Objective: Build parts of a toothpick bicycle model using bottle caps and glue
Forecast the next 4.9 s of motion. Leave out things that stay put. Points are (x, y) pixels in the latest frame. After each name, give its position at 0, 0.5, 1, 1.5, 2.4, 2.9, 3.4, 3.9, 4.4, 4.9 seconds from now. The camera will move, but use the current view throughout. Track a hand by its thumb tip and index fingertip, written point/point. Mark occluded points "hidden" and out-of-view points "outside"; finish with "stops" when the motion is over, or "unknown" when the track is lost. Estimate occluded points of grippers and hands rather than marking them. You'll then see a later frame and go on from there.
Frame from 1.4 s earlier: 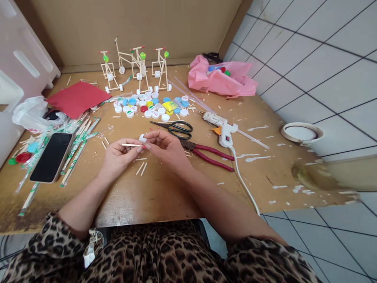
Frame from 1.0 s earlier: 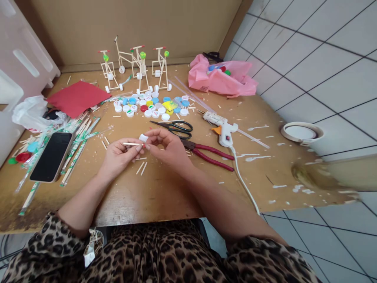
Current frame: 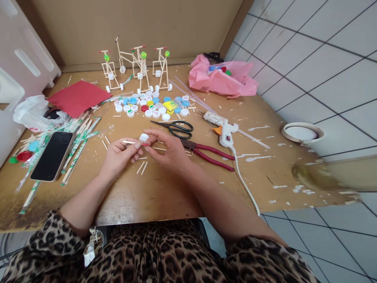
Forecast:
short wooden stick: (131, 142) (130, 142) (130, 141) (130, 139) (129, 136) (132, 135) (147, 147) (151, 144) (149, 141) (146, 143)
left hand: (147, 142)/(141, 146) (145, 142)/(140, 147) (146, 143)/(141, 146) (144, 142)/(141, 142) (142, 141)/(136, 144) (141, 143)/(135, 135) (154, 156)/(147, 143) (135, 134)/(143, 143) (150, 149)/(143, 146) (144, 144)/(139, 147)
right hand: (145, 146)/(138, 134) (142, 145)/(142, 145) (141, 144)/(145, 148) (143, 144)/(142, 147) (141, 146)/(143, 148) (144, 144)/(145, 144) (144, 138)/(147, 141) (151, 132)/(154, 138) (152, 133)/(154, 137) (148, 136)/(150, 140)

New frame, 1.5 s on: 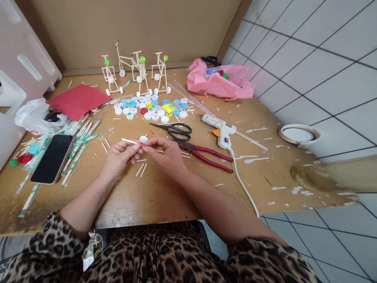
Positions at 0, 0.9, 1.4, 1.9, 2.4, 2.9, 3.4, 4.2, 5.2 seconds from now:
short wooden stick: (129, 141) (128, 138) (131, 137) (146, 149) (150, 146) (148, 143) (145, 145) (143, 145) (147, 140)
left hand: (143, 144)/(140, 144) (141, 143)/(135, 146) (140, 145)/(135, 137) (153, 158)/(146, 145) (135, 137)/(142, 145) (149, 151)/(142, 148) (143, 146)/(139, 149) (139, 140)/(137, 152) (140, 144)/(138, 144)
right hand: (142, 146)/(142, 149) (140, 148)/(142, 150) (143, 146)/(144, 146) (143, 140)/(146, 143) (149, 134)/(153, 140) (150, 135)/(153, 139) (147, 138)/(149, 142) (146, 141)/(147, 141) (147, 142)/(150, 140)

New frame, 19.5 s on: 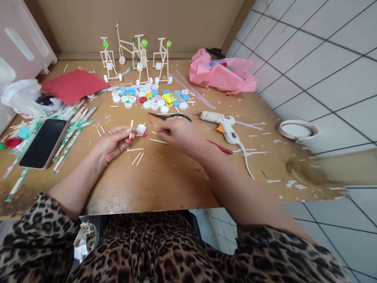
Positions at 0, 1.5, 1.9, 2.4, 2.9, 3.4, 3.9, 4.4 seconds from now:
left hand: (139, 130)/(134, 130) (133, 126)/(130, 127) (134, 127)/(130, 128) (142, 134)/(136, 133) (143, 134)/(137, 135) (142, 132)/(135, 134) (143, 135)/(137, 133) (146, 139)/(139, 136)
right hand: (162, 131)/(158, 138) (145, 136)/(144, 137) (145, 136)/(144, 136) (138, 137)/(140, 130) (138, 139)/(136, 134) (137, 134)/(133, 136) (139, 126)/(142, 128) (138, 130)/(144, 129)

